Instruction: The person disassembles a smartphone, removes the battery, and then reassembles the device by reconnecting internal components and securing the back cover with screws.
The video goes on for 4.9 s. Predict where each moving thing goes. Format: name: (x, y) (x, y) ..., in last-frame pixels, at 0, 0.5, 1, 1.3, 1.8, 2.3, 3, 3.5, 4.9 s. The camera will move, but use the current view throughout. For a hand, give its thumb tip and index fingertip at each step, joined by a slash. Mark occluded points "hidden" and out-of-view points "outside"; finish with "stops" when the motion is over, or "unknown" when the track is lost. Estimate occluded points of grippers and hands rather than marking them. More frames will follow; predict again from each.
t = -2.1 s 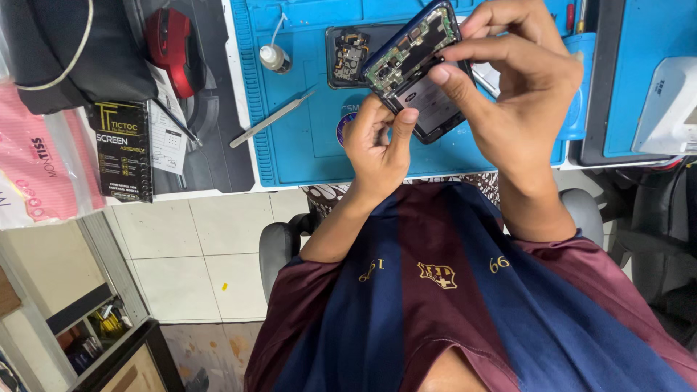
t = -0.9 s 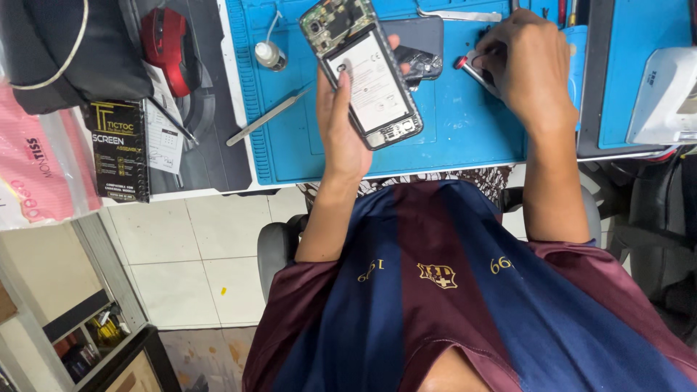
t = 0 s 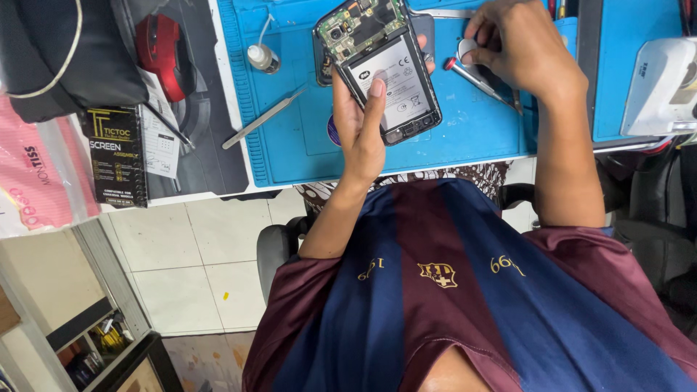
opened blue smartphone: (378, 65) (377, 66) (374, 70) (376, 69) (377, 68) (378, 71) (379, 72) (380, 72) (411, 105)
phone battery with white label: (389, 84) (388, 84) (387, 89) (390, 91) (388, 92) (384, 91) (382, 90) (380, 103) (441, 173)
white plastic pry pick: (466, 49) (456, 92) (436, 87) (434, 86) (434, 81) (437, 84) (427, 82) (455, 56) hidden
left hand: (379, 83)/(367, 46) (387, 80)/(374, 44) (392, 89)/(368, 53) (399, 94)/(368, 58) (419, 90)/(374, 55) (436, 97)/(372, 57) (424, 103)/(362, 54) (421, 119)/(372, 54) (487, 210)/(406, 113)
right hand: (469, 57)/(475, 36) (459, 92)/(466, 82) (438, 85)/(454, 82) (436, 91)/(448, 86) (436, 85)/(444, 79) (440, 88)/(439, 84) (429, 88)/(436, 81) (454, 54)/(458, 44) (425, 85)/(433, 73)

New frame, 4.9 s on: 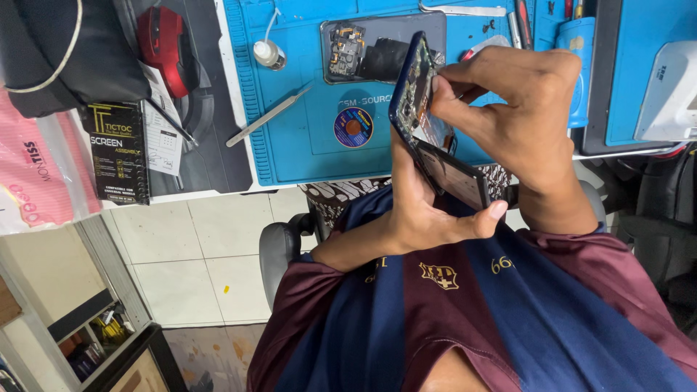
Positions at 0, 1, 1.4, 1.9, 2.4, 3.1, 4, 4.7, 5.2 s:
opened blue smartphone: (423, 103) (415, 110) (415, 111) (416, 114) (420, 114) (421, 117) (413, 118) (406, 127) (416, 135)
phone battery with white label: (451, 174) (420, 179) (418, 182) (420, 185) (423, 187) (425, 189) (420, 190) (417, 199) (424, 207)
white plastic pry pick: hidden (445, 70) (443, 75) (443, 80) (446, 82) hidden hidden (444, 101) hidden
left hand: (497, 213)/(417, 111) (456, 220)/(383, 111) (453, 225)/(383, 115) (454, 226)/(387, 115) (456, 228)/(394, 117) (456, 229)/(395, 120) (453, 230)/(388, 123) (450, 231)/(389, 131) (455, 242)/(398, 137)
right hand: (438, 83)/(448, 71) (447, 76)/(454, 57) (450, 78)/(458, 65) (443, 85)/(457, 72) (444, 85)/(459, 74) (441, 89)/(455, 78) (438, 97)/(449, 81) (442, 106)/(453, 86) (458, 102)/(456, 80)

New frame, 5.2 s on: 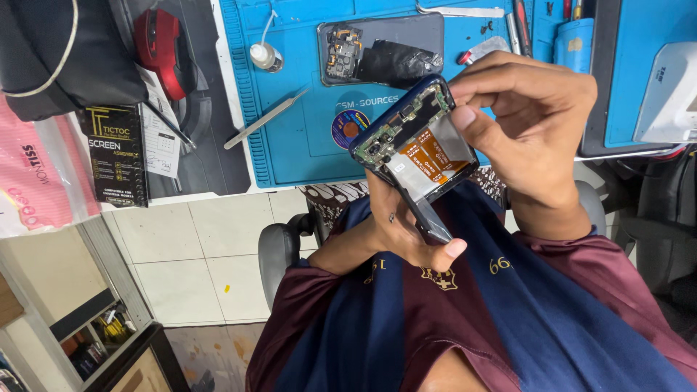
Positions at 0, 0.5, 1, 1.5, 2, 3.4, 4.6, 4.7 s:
opened blue smartphone: (415, 138) (419, 142) (417, 139) (418, 136) (417, 134) (423, 135) (416, 123) (416, 123)
phone battery with white label: (424, 211) (427, 214) (421, 209) (426, 204) (420, 200) (423, 201) (416, 185) (417, 185)
white plastic pry pick: hidden hidden hidden (451, 112) (456, 93) hidden hidden hidden
left hand: (455, 246)/(397, 141) (459, 249)/(404, 147) (450, 246)/(397, 139) (463, 240)/(400, 139) (454, 240)/(391, 138) (454, 242)/(399, 137) (450, 229)/(393, 123) (452, 228)/(394, 122)
right hand: (457, 108)/(455, 85) (460, 104)/(462, 87) (449, 112)/(469, 78) (446, 102)/(469, 87) (463, 97)/(466, 76) (464, 94)/(469, 79) (454, 88)/(460, 77) (451, 89)/(462, 77)

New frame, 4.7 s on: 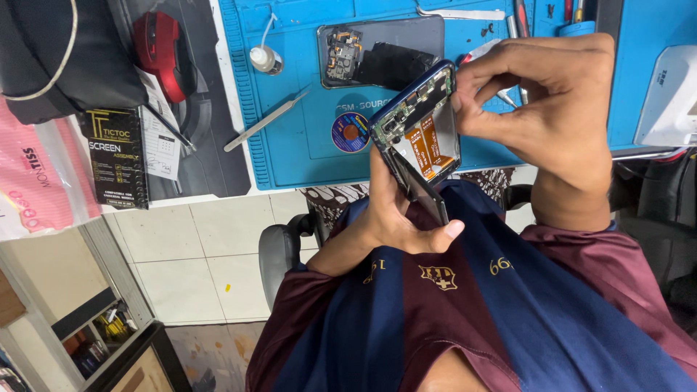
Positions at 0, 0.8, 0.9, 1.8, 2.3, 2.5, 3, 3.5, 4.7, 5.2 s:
opened blue smartphone: (418, 124) (414, 123) (414, 123) (417, 123) (387, 105) (399, 108) (403, 112) (410, 117) stops
phone battery with white label: (418, 186) (415, 185) (414, 185) (409, 180) (369, 154) (380, 155) (383, 159) (391, 169) stops
curved metal tweezers: (463, 14) (463, 14) (463, 14) (463, 14) (463, 14) (463, 14) (466, 16) hidden (487, 106) (482, 96)
left hand: (453, 230)/(396, 123) (450, 228)/(397, 121) (450, 228)/(399, 123) (443, 224)/(395, 111) (389, 179)/(376, 88) (401, 180)/(394, 95) (403, 182)/(398, 95) (410, 206)/(391, 97) (425, 220)/(380, 109) (425, 216)/(383, 106)
right hand: (453, 90)/(465, 78) (455, 87)/(461, 69) (457, 87)/(461, 65) (492, 73)/(487, 64) (488, 93)/(504, 79) (520, 62)/(535, 49) (509, 29)/(512, 25) outside (499, 93)/(503, 90) (491, 86)/(495, 75)

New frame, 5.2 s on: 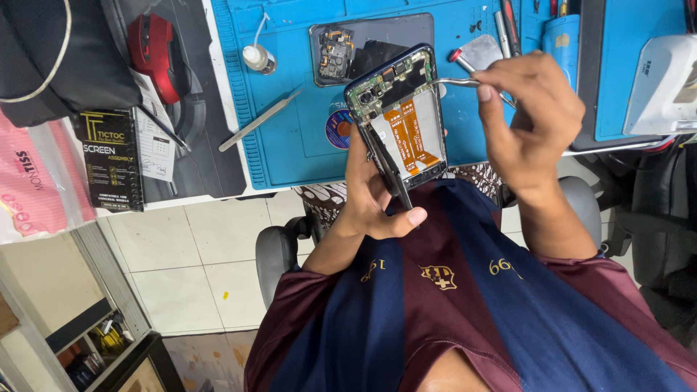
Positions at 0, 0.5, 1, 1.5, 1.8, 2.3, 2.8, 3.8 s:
phone battery with white label: (388, 168) (389, 166) (392, 166) (406, 176) (406, 176) (407, 178) (409, 180) (403, 181)
curved metal tweezers: (466, 83) (465, 79) (499, 52) (485, 62) (484, 60) (486, 66) stops
left hand: (420, 210)/(375, 103) (420, 210)/(383, 105) (420, 210)/(378, 105) (438, 218)/(391, 114) (436, 220)/(388, 115) (439, 220)/(393, 117) (440, 223)/(393, 118) (436, 225)/(384, 119)
right hand: (480, 81)/(483, 70) (476, 78)/(473, 77) (473, 88)/(476, 50) (439, 99)/(440, 86) (439, 99)/(440, 90) (438, 97)/(440, 90) (437, 100)/(438, 90) (434, 105)/(437, 102)

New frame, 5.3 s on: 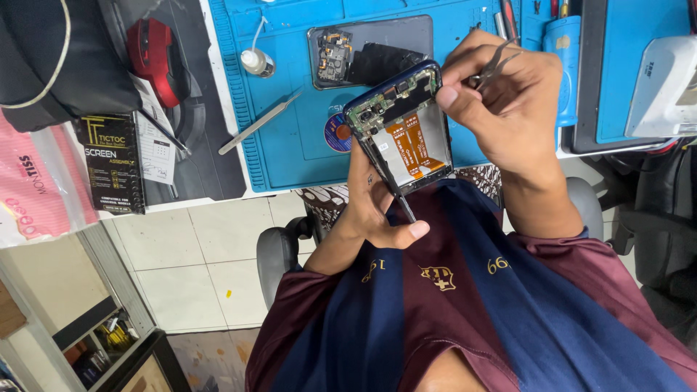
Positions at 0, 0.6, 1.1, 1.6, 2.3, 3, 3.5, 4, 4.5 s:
curved metal tweezers: (492, 65) (466, 71) (450, 97) (434, 106) (491, 78) (489, 82) (486, 81) stops
left hand: (418, 226)/(371, 115) (422, 220)/(368, 114) (422, 220)/(364, 116) (427, 220)/(377, 114) (427, 224)/(378, 117) (425, 225)/(386, 114) (427, 222)/(386, 114) (425, 219)/(380, 111) (426, 218)/(385, 112)
right hand: (440, 93)/(445, 95) (470, 77)/(474, 54) (455, 103)/(460, 82) (443, 113)/(445, 94) (436, 79)/(442, 70) (464, 82)/(460, 66) (456, 83)/(457, 68) (450, 85)/(453, 68) (446, 84)/(455, 69)

